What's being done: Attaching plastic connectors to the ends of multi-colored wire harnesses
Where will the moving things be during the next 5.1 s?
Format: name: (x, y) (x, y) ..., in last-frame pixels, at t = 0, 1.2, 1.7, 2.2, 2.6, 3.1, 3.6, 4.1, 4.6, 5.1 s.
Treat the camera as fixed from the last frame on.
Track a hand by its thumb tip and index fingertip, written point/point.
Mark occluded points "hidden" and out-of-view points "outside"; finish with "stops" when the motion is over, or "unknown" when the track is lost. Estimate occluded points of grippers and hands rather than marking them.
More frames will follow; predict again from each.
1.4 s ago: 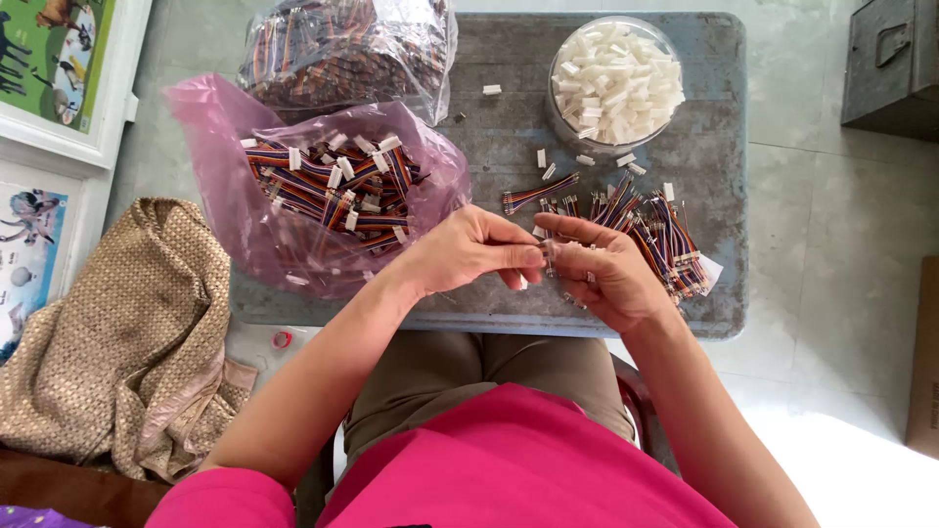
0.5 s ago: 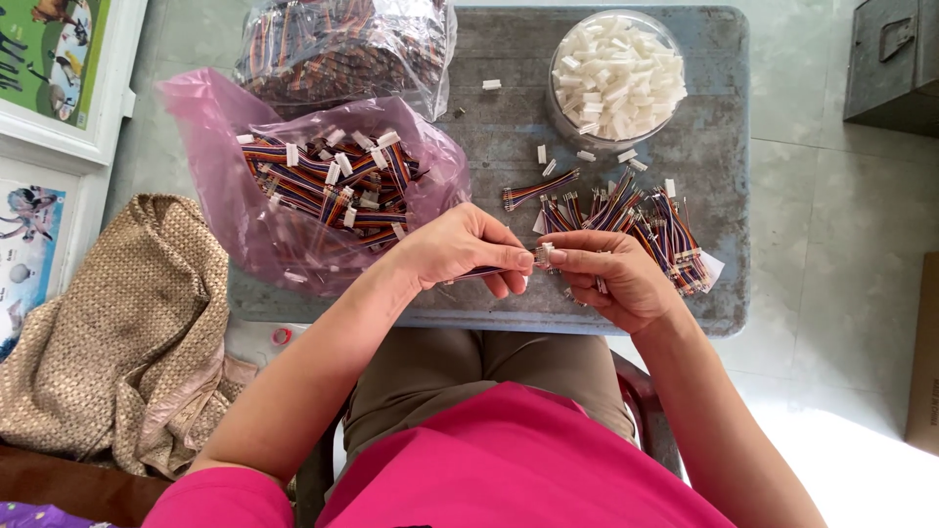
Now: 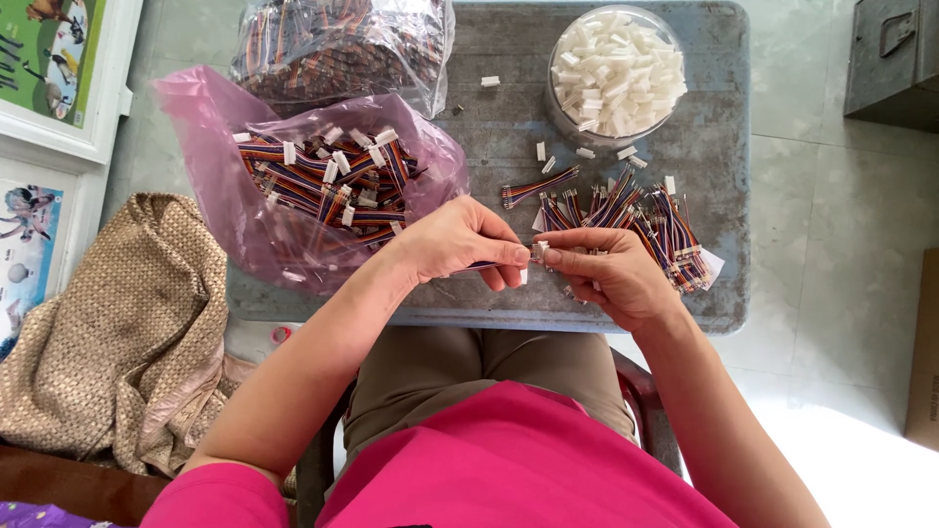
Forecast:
multi-colored wire harness: (489, 264) (518, 248) (523, 250) (501, 255) (500, 252) (505, 260) (502, 261) (513, 243) (514, 234) (511, 228)
handful of white plastic connectors: (594, 282) hidden hidden (588, 284) (587, 286) (588, 290) (576, 261) (574, 260) (577, 266) (581, 272)
left hand: (531, 261)/(527, 263) (531, 267)/(532, 262) (529, 271)/(531, 266) (523, 253)/(524, 255) (525, 249)/(528, 248) (526, 258)/(529, 261) (522, 263)/(528, 271) (522, 262)/(527, 273) (520, 250)/(511, 263) (518, 239)/(518, 236)
right hand: (545, 258)/(543, 238) (541, 258)/(544, 244) (533, 264)/(535, 251) (540, 257)/(539, 241) (537, 262)/(535, 248) (542, 265)/(537, 251) (536, 261)/(534, 247) (534, 258)/(535, 247) (525, 253)/(530, 241) (541, 237)/(539, 228)

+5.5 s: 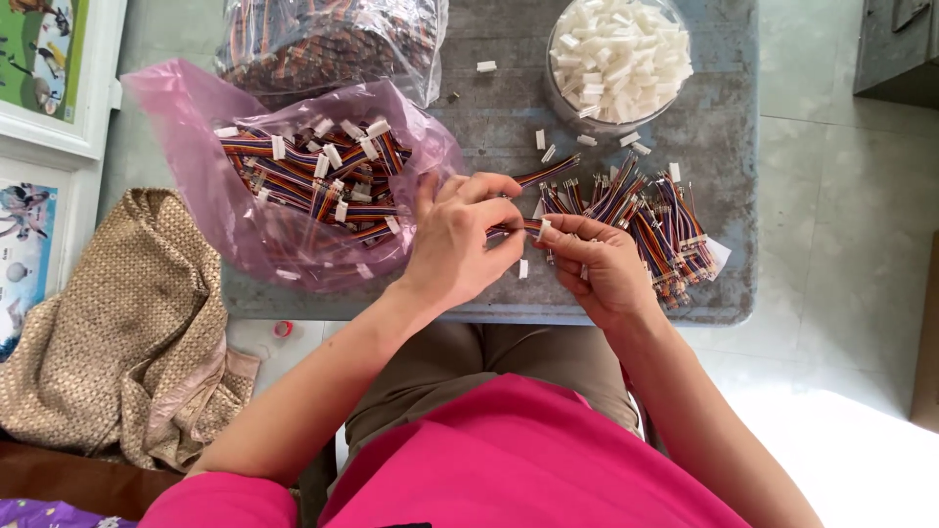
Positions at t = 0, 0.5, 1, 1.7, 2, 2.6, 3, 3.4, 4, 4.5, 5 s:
multi-colored wire harness: (543, 173) (543, 173) (543, 173) (537, 183) (548, 164) (516, 206) (518, 256) (524, 289) (519, 290) (513, 267) (518, 241)
white plastic connector: (543, 230) (542, 229) (538, 231) hidden hidden hidden hidden (503, 212) stops
left hand: (518, 233)/(516, 233) (519, 241)/(519, 238) (516, 241)/(518, 241) (517, 193)/(509, 185) (539, 204)/(533, 196) (536, 214)/(543, 217) (532, 224)/(544, 223) (551, 261)/(561, 262) (550, 264)/(556, 270) (549, 241)/(555, 242) (537, 233)/(543, 243)
right hand: (541, 231)/(540, 222) (541, 231)/(538, 221) (538, 231)/(534, 223) (542, 219)/(537, 218) (535, 221)/(527, 214) (526, 260)/(528, 261) (549, 255)/(539, 253) (552, 232)/(532, 237) (541, 232)/(533, 237) (550, 215)/(541, 212) (589, 236)/(537, 205)

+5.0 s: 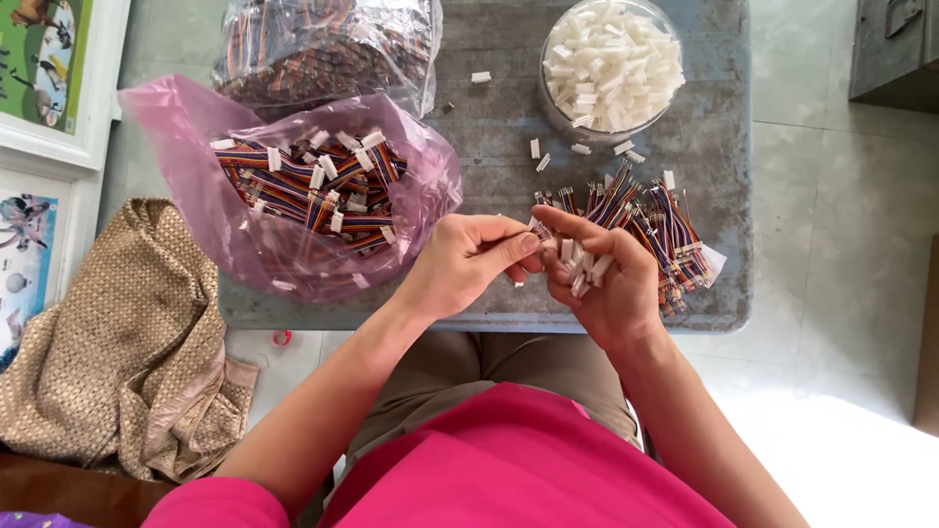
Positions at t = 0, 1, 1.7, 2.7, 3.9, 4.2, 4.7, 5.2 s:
multi-colored wire harness: (516, 249) (487, 294) (480, 285) (477, 274) (511, 250) (501, 262) (502, 266) (504, 252)
handful of white plastic connectors: (584, 267) (602, 282) (601, 281) (593, 275) (589, 267) (593, 270) (589, 265) (585, 263)
left hand: (535, 242)/(542, 251) (528, 284)/(528, 293) (531, 282)/(527, 288) (530, 273)/(526, 276) (532, 266)/(532, 278) (527, 247)/(531, 260) (531, 259)/(527, 274) (523, 271)/(520, 283)
right hand: (587, 244)/(536, 213) (555, 276)/(543, 258) (552, 276)/(545, 255) (545, 271)/(539, 251) (541, 266)/(541, 251) stops

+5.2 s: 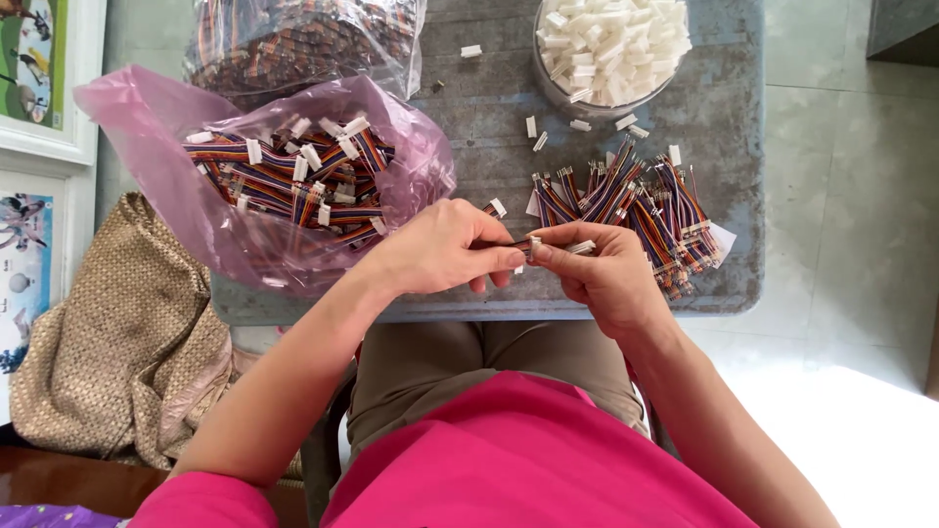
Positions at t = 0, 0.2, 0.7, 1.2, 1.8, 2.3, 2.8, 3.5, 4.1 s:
multi-colored wire harness: (493, 245) (494, 238) (492, 239) (496, 236) (451, 249) stops
multi-colored wire harness: hidden hidden hidden hidden (574, 202) (603, 202) (602, 201) (535, 285) (498, 259)
handful of white plastic connectors: (582, 249) (577, 251) (571, 256) (569, 250) (595, 263) (615, 273) hidden hidden (586, 265)
left hand: (516, 261)/(514, 273) (518, 255)/(519, 267) (516, 250)/(510, 265) (513, 244)/(513, 240) (581, 208)/(577, 206) (575, 214)/(581, 208) (602, 240)/(618, 226) (572, 257)/(578, 257) (527, 237)/(532, 234)
right hand: (536, 251)/(537, 238) (533, 255)/(532, 240) (523, 257)/(525, 242) (522, 244)/(523, 231) (674, 215)/(656, 202) (595, 231)/(586, 242) (591, 264)/(585, 260) (571, 215)/(558, 225) (593, 227)/(544, 206)

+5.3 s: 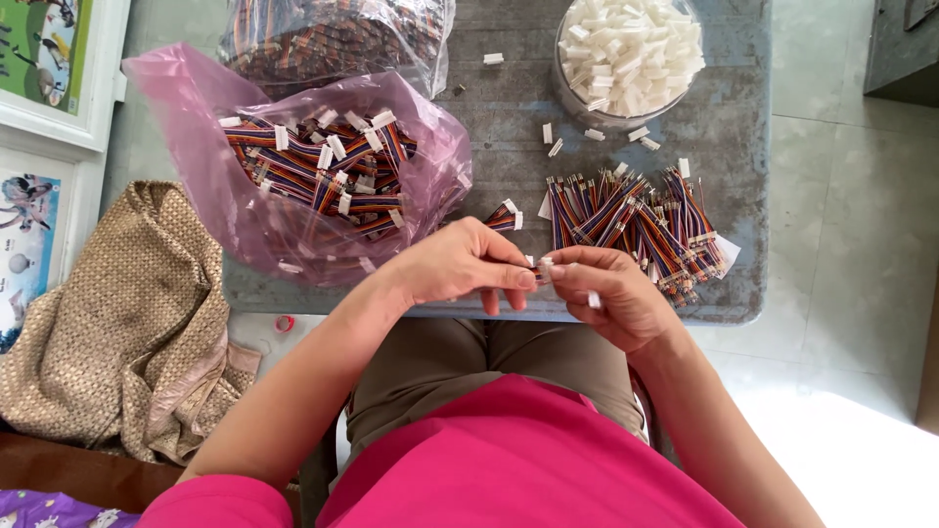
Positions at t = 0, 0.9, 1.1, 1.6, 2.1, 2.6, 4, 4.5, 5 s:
multi-colored wire harness: (516, 271) (483, 271) (484, 271) (527, 263) (520, 248) (510, 236) (510, 237) (505, 235) (561, 323)
white plastic connector: (546, 267) (544, 263) (544, 264) (544, 265) (537, 264) (536, 253) (532, 253) (530, 249) (587, 302)
handful of white plastic connectors: (593, 296) (598, 294) (599, 295) (586, 281) (575, 268) (573, 259) (565, 260) (563, 258) hidden
left hand: (532, 284)/(534, 289) (531, 275)/(526, 280) (529, 279)/(526, 280) (522, 276)/(533, 274) (520, 268)/(531, 269) (526, 263)/(537, 265) (525, 264)/(523, 273) (520, 253)/(521, 262) (554, 246)/(551, 242)
right hand: (554, 275)/(544, 263) (550, 270)/(539, 249) (549, 272)/(541, 250) (547, 270)/(542, 255) (537, 271)/(540, 257) (534, 259)/(536, 245) (526, 260)/(532, 246) (526, 258)/(528, 242) (692, 199)/(673, 203)

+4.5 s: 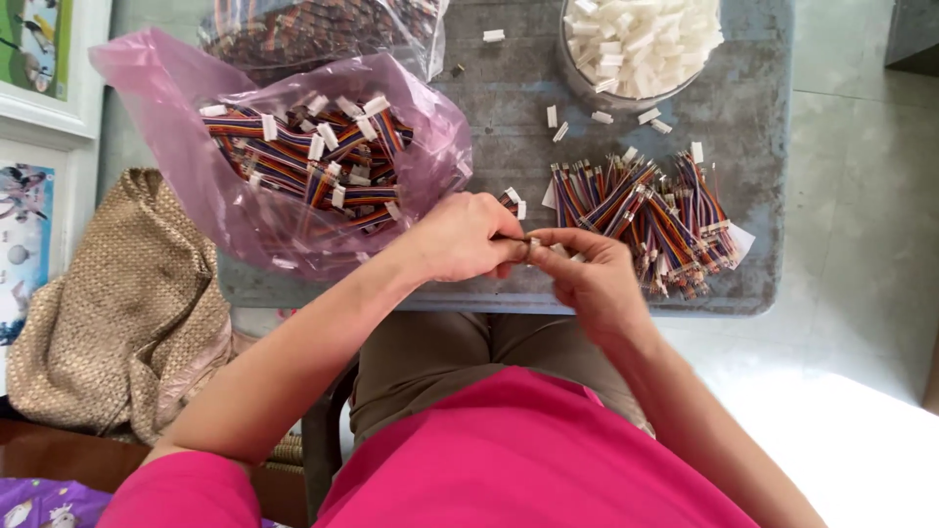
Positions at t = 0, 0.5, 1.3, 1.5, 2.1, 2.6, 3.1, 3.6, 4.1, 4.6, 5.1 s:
multi-colored wire harness: (506, 238) (566, 327) (508, 243) (494, 223) (460, 229) stops
multi-colored wire harness: hidden (607, 241) (607, 241) (607, 241) (596, 227) (560, 190) (554, 196) (528, 257) (503, 253) (523, 243) (518, 254)
white plastic connector: (534, 245) (592, 299) (548, 223) (536, 204) (532, 197) stops
handful of white plastic connectors: (568, 254) hidden hidden hidden hidden hidden hidden hidden hidden (583, 257) (589, 283)
left hand: (523, 249)/(525, 258) (559, 240)/(556, 235) (540, 338)/(534, 335) (471, 243)/(466, 234) (568, 229)/(585, 225) (552, 210)/(553, 212) (564, 223)/(575, 216) (556, 219)/(568, 212) (546, 224)/(548, 227) (538, 252)/(542, 258) (537, 267)/(541, 273)
right hand: (529, 254)/(532, 237) (706, 192)/(685, 196) (603, 306)/(602, 297) (578, 287)/(598, 284) (585, 264)/(581, 268) (562, 247)/(547, 233) (552, 255)/(543, 256) (553, 200)/(542, 197) (557, 202)/(546, 204) (561, 234)/(549, 217) (547, 247)/(530, 242)

